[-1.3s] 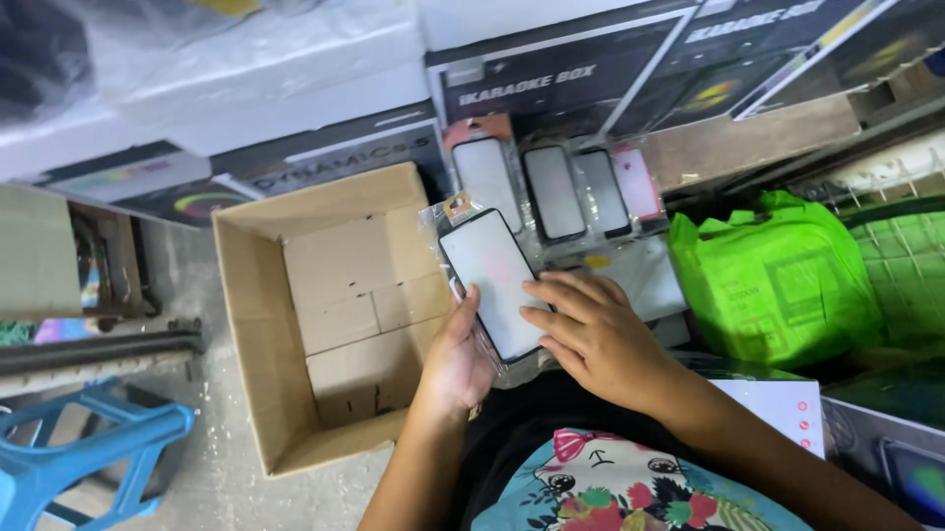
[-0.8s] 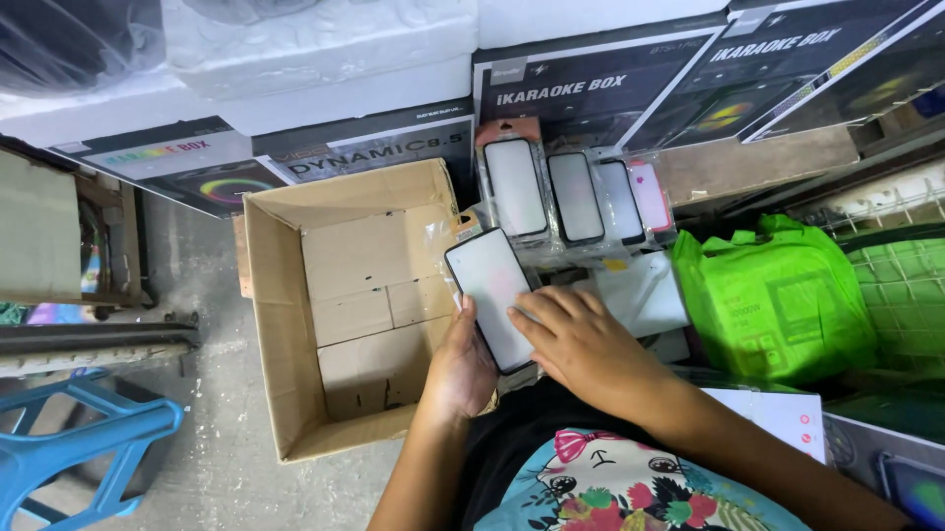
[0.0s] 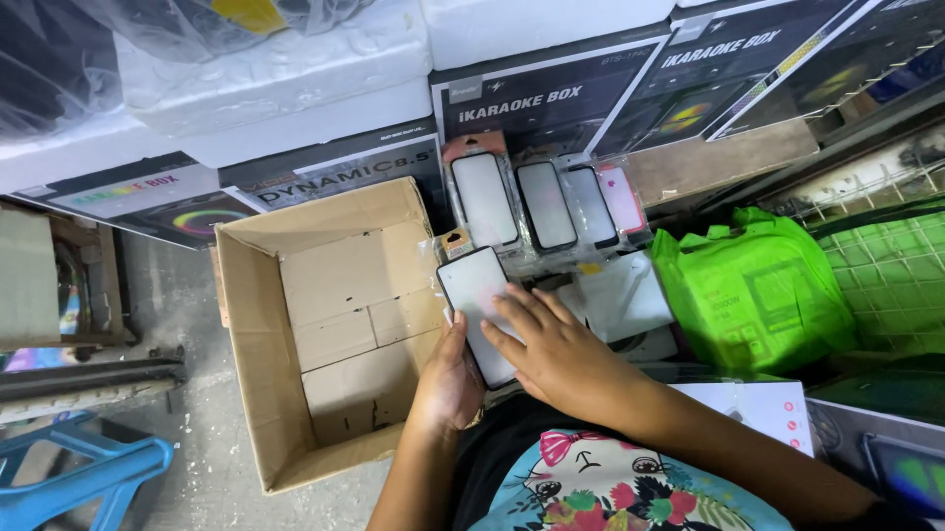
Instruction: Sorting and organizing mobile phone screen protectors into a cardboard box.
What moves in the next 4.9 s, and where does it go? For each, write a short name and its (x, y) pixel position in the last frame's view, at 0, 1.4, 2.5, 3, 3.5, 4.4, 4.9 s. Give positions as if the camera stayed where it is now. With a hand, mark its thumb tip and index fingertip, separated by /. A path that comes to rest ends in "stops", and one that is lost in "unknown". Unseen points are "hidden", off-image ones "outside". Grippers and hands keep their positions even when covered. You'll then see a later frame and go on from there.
black-framed screen protector in clear bag: (481, 314) (473, 295) (482, 299) (467, 307) (455, 315) (451, 327) (450, 316)
white rectangular sheet: (483, 313) (475, 295) (484, 300) (468, 309) (457, 316) (453, 328) (454, 317)
left hand: (456, 314)/(477, 296) (438, 297)/(471, 284) (444, 299)/(481, 284) (429, 310)/(465, 292) (419, 320)/(453, 305) (420, 336)/(377, 309) (431, 335)/(420, 327)
right hand: (517, 369)/(486, 324) (510, 351)/(486, 296) (535, 334)/(494, 292) (525, 341)/(480, 298) (488, 329)/(480, 307) (483, 316)/(481, 311) (486, 307)/(483, 302)

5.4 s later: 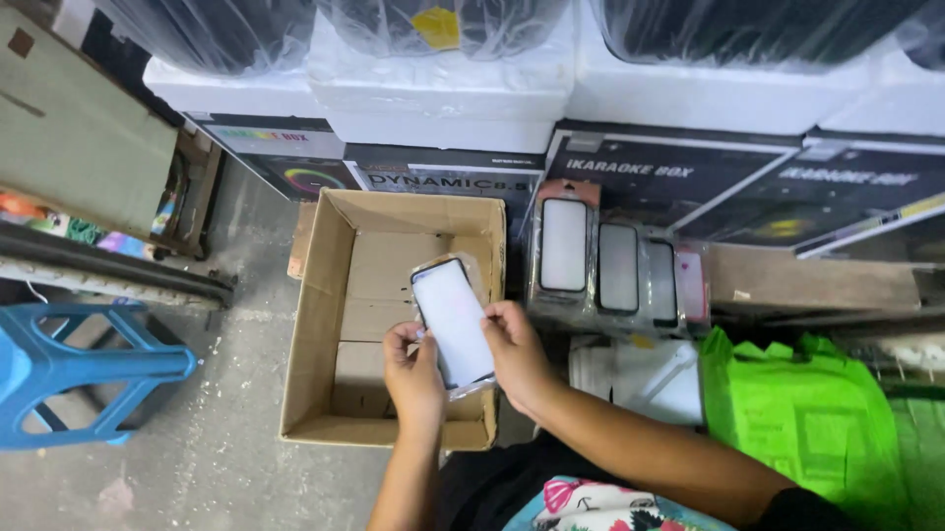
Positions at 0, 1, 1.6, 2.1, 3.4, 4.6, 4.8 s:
black-framed screen protector in clear bag: (452, 324) (424, 291) (441, 330) (429, 326) (459, 225) (479, 216) (479, 218)
white rectangular sheet: (453, 324) (431, 294) (447, 331) (450, 322) (470, 231) (483, 229) (482, 234)
left hand: (429, 336)/(423, 331) (412, 296)/(407, 291) (436, 341)/(426, 334) (440, 332)/(422, 320) (450, 225)/(436, 204) (457, 214)/(456, 206) (459, 215)/(457, 207)
right hand: (481, 323)/(482, 318) (455, 297)/(457, 293) (466, 343)/(466, 344) (451, 333)/(463, 321) (480, 248)/(489, 245) (486, 242)/(495, 241) (487, 248)/(495, 245)

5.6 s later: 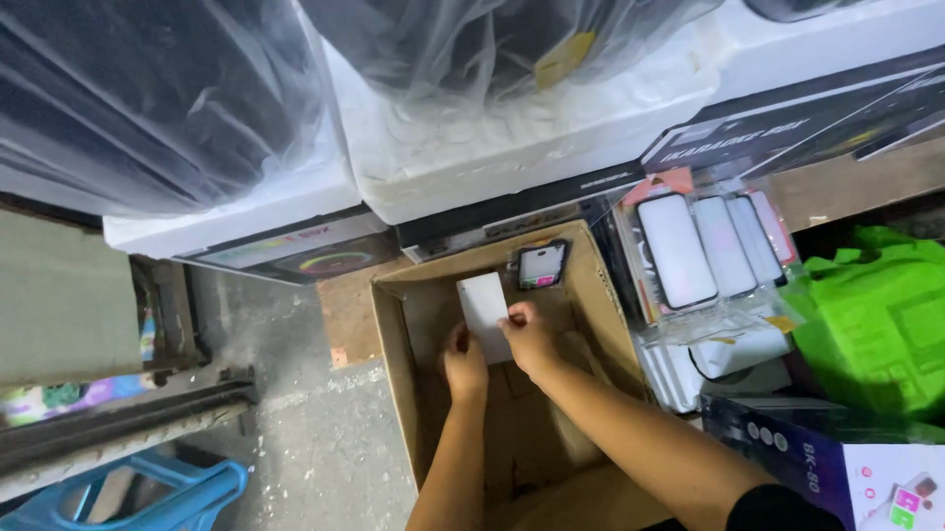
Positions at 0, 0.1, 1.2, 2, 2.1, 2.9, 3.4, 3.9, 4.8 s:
white rectangular sheet: (486, 316) (473, 324) (421, 345) stops
left hand: (473, 333)/(466, 322) (464, 344)/(453, 329) (453, 348)/(436, 341) (654, 304)/(652, 293) (707, 301)/(705, 293) (704, 292)/(688, 271) (685, 307)/(677, 274) (679, 309)/(671, 274) (675, 311)/(667, 274)
right hand: (498, 320)/(507, 312) (488, 329)/(493, 325) (459, 338)/(458, 339) (713, 313)/(708, 301) (750, 299)/(744, 286) (741, 275)/(736, 256) (718, 297)/(710, 262) (715, 282)/(692, 256) (713, 291)/(691, 265)

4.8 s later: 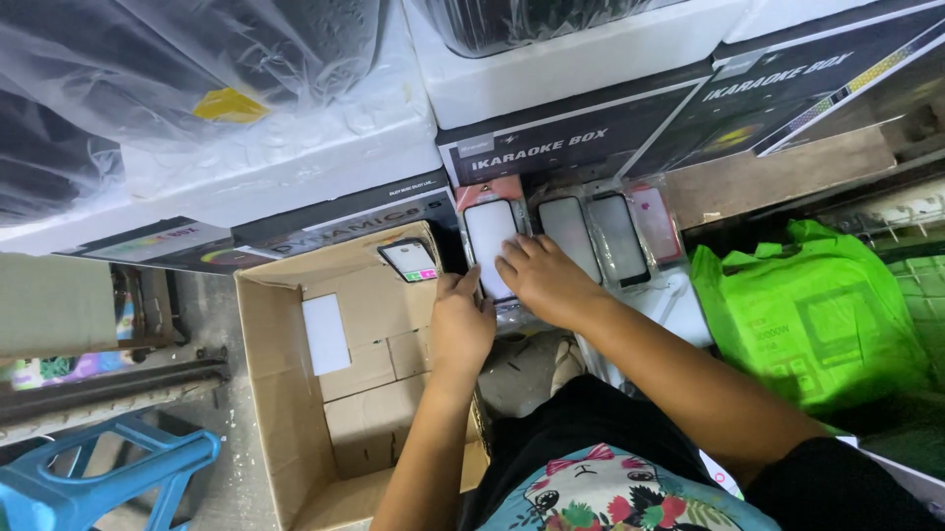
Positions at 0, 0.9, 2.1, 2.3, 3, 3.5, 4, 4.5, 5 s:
white rounded sheet: (495, 248) (497, 237) (498, 247) (493, 245) (475, 248) (350, 321) (344, 333) (333, 333) (328, 331)
left hand: (485, 301)/(477, 266) (482, 272)/(486, 265) (490, 281)/(472, 249) (491, 284)/(473, 244) (458, 297)/(443, 263) (335, 361)/(317, 338) (343, 364)/(322, 348) (322, 352)/(329, 341) (343, 358)/(323, 346)
right hand: (521, 282)/(501, 258) (528, 264)/(518, 253) (519, 249)/(513, 228) (515, 252)/(504, 226) (499, 264)/(498, 246) (370, 329)/(373, 315) (362, 338)/(364, 330) (352, 336)/(357, 328) (346, 333)/(354, 330)

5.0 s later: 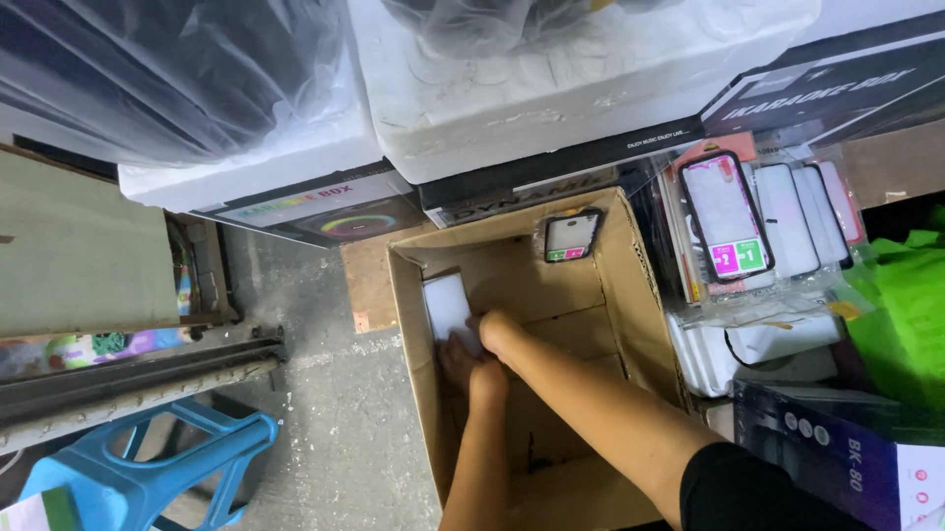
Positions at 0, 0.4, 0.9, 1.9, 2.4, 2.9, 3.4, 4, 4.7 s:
black-framed screen protector in salmon-pink pack: (725, 215) (725, 215) (725, 215) (725, 215) (718, 221) (725, 221) (729, 224) (739, 225) (587, 271)
left hand: (474, 343)/(448, 329) (486, 344)/(458, 327) (498, 348)/(459, 331) (698, 265)/(680, 240) (705, 254)/(688, 237) (725, 254)/(713, 229) (737, 255)/(720, 236) (739, 258)/(723, 239) (589, 314)/(575, 306)
right hand: (471, 315)/(475, 312) (483, 310)/(483, 303) (483, 306)/(480, 292) (774, 233)/(790, 214) (741, 229)/(743, 220) (737, 233)/(737, 218) (744, 237)/(743, 223) (771, 235)/(766, 221) (620, 282)/(626, 259)

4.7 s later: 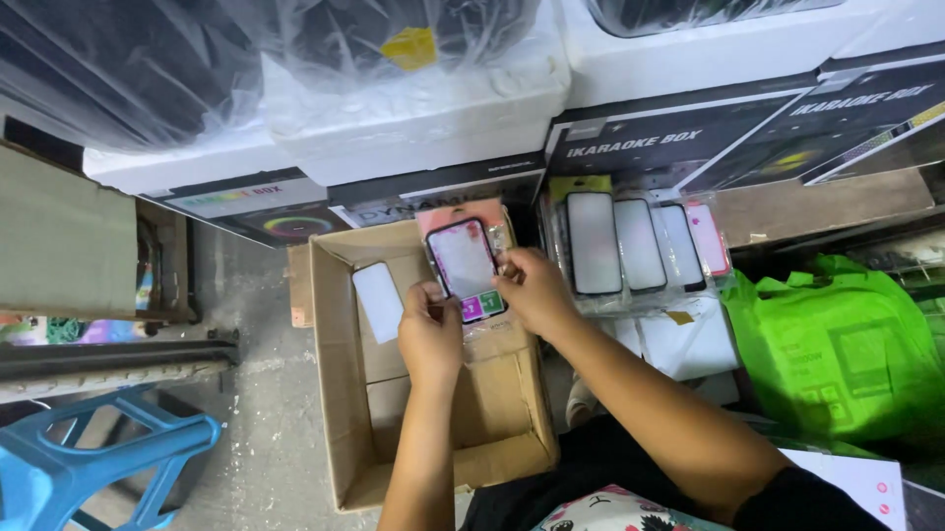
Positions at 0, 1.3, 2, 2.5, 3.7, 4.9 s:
left hand: (453, 301)/(442, 294) (455, 265)/(446, 262) (464, 275)/(445, 262) (398, 336)/(393, 331) (590, 293)/(589, 262) (596, 281)/(583, 259)
right hand: (493, 280)/(500, 261) (468, 272)/(494, 250) (466, 304)/(493, 291) (439, 323)/(436, 310) (629, 294)/(617, 263) (620, 285)/(612, 260)

